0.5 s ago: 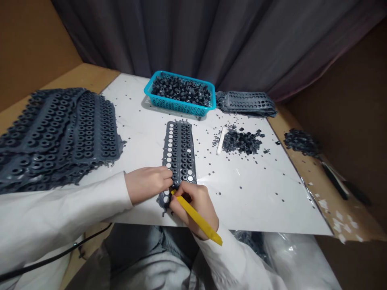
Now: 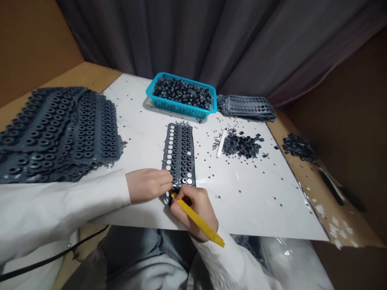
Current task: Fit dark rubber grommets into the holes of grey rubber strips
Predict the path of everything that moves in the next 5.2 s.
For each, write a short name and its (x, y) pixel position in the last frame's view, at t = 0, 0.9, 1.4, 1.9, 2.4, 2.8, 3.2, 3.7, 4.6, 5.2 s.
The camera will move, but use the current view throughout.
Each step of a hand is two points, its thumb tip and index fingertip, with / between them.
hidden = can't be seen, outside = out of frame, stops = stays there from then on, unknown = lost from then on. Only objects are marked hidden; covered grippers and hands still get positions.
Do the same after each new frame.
yellow craft knife: (198, 220) (207, 221) (199, 213) (215, 215) (215, 221) (215, 223) (213, 223) (215, 218) (212, 216) (212, 215)
left hand: (170, 187)/(168, 193) (178, 168)/(177, 171) (191, 90)/(189, 91) (183, 93)/(185, 81) (169, 102)/(164, 84) (178, 198)/(178, 195) (174, 206)/(171, 210) (175, 185)/(171, 185) (174, 184)/(169, 187) (175, 197)/(175, 199)
right hand: (177, 203)/(179, 207) (180, 198)/(184, 204) (180, 195)/(183, 201) (191, 190)/(192, 189) (191, 211)/(191, 215) (189, 211)/(189, 215) (188, 212)/(190, 218) (190, 205)/(190, 209) (188, 203)/(188, 207) (187, 203)/(188, 207)

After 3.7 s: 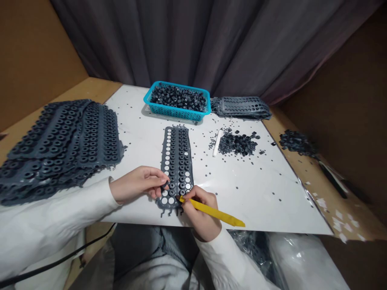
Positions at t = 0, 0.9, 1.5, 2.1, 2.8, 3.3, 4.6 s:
yellow craft knife: (212, 212) (208, 210) (209, 209) (213, 205) (208, 203) stops
dark rubber grommets: (166, 186) hidden hidden (159, 174) hidden hidden hidden
left hand: (171, 182)/(168, 183) (171, 181)/(167, 184) (173, 195)/(174, 197) (160, 174)/(164, 172) (173, 186)/(172, 190) (173, 184)/(175, 185) (164, 161)/(163, 164)
right hand: (187, 202)/(187, 205) (185, 199)/(185, 203) (185, 199)/(186, 203) (187, 194)/(187, 196) (185, 193)/(186, 196) stops

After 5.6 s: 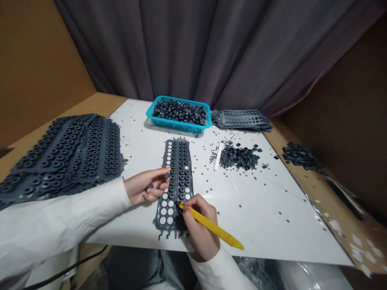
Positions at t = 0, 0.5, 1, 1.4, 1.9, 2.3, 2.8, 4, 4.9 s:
yellow craft knife: (211, 226) (232, 257) (240, 187) (219, 162) (224, 161) (207, 183) (204, 189) (205, 186) (205, 186)
dark rubber grommets: (166, 176) (151, 191) (177, 159) hidden hidden hidden hidden hidden hidden
left hand: (170, 169)/(166, 181) (173, 177)/(167, 183) (180, 159)/(178, 160) (194, 101)/(193, 102) (183, 98)/(185, 88) (169, 198)/(174, 194) (171, 199)/(177, 197) (169, 190)/(172, 188) (167, 176)/(167, 174)
right hand: (186, 209)/(186, 210) (198, 223)/(197, 221) (204, 171)/(199, 162) (202, 157)/(199, 154) (206, 156)/(203, 154) (186, 191)/(189, 190) (184, 193)/(185, 195) (185, 188)/(186, 189) (184, 185)/(185, 187)

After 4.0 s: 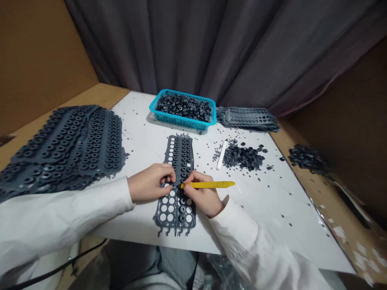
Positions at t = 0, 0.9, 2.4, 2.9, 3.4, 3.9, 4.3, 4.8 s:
yellow craft knife: (207, 185) (208, 184) (201, 182) (200, 182) (205, 183) stops
left hand: (170, 187)/(174, 185) (168, 173)/(169, 170) (257, 159)/(249, 157) (249, 140)/(243, 147) (168, 183)/(173, 183) (174, 182)/(178, 182) stops
right hand: (187, 185)/(187, 187) (186, 182)/(186, 185) (181, 181)/(180, 181) (182, 183)/(182, 184) (186, 182)/(185, 183) stops

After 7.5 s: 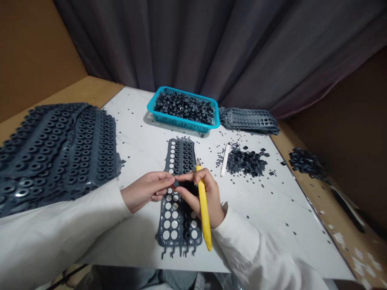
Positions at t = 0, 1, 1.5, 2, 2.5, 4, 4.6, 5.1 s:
yellow craft knife: (204, 206) (217, 200) (218, 189) (215, 192) (221, 191) (212, 182) (215, 180) (212, 200)
left hand: (176, 176)/(172, 186) (194, 147)/(189, 147) (219, 103)/(215, 103) (241, 127)/(230, 135) (211, 118)/(210, 116) (172, 160)/(171, 163) (175, 168)/(174, 172) (183, 173)/(180, 177)
right hand: (179, 188)/(197, 185) (198, 174)/(210, 177) (205, 167)/(210, 171) (199, 170)/(207, 174) (204, 167)/(202, 173) (194, 173)/(192, 184) (196, 169)/(194, 177) (192, 180)/(203, 182)

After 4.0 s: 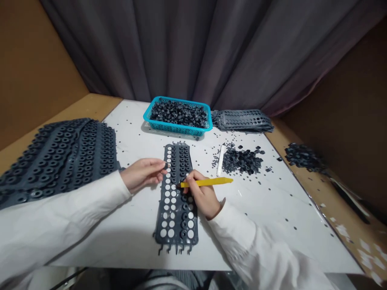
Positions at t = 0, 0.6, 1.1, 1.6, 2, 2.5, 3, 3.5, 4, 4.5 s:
yellow craft knife: (206, 182) (210, 180) (205, 198) (264, 166) (248, 162) (205, 179) (202, 178) (209, 169) (205, 173) (202, 173)
left hand: (168, 163)/(167, 167) (171, 171)/(171, 175) (178, 175)/(176, 179) (175, 181)/(174, 177) (174, 183)/(174, 180) (174, 182)/(177, 181) (176, 178)/(176, 185) (170, 168)/(172, 167) (166, 173)/(168, 167) (176, 176)/(179, 176)
right hand: (189, 175)/(188, 185) (191, 170)/(190, 179) (186, 180)/(197, 182) (248, 152)/(261, 154) (232, 149)/(218, 147) (189, 177)/(184, 180) (188, 176)/(184, 182) (192, 165)/(187, 170) (189, 170)/(185, 175) (187, 170)/(183, 176)

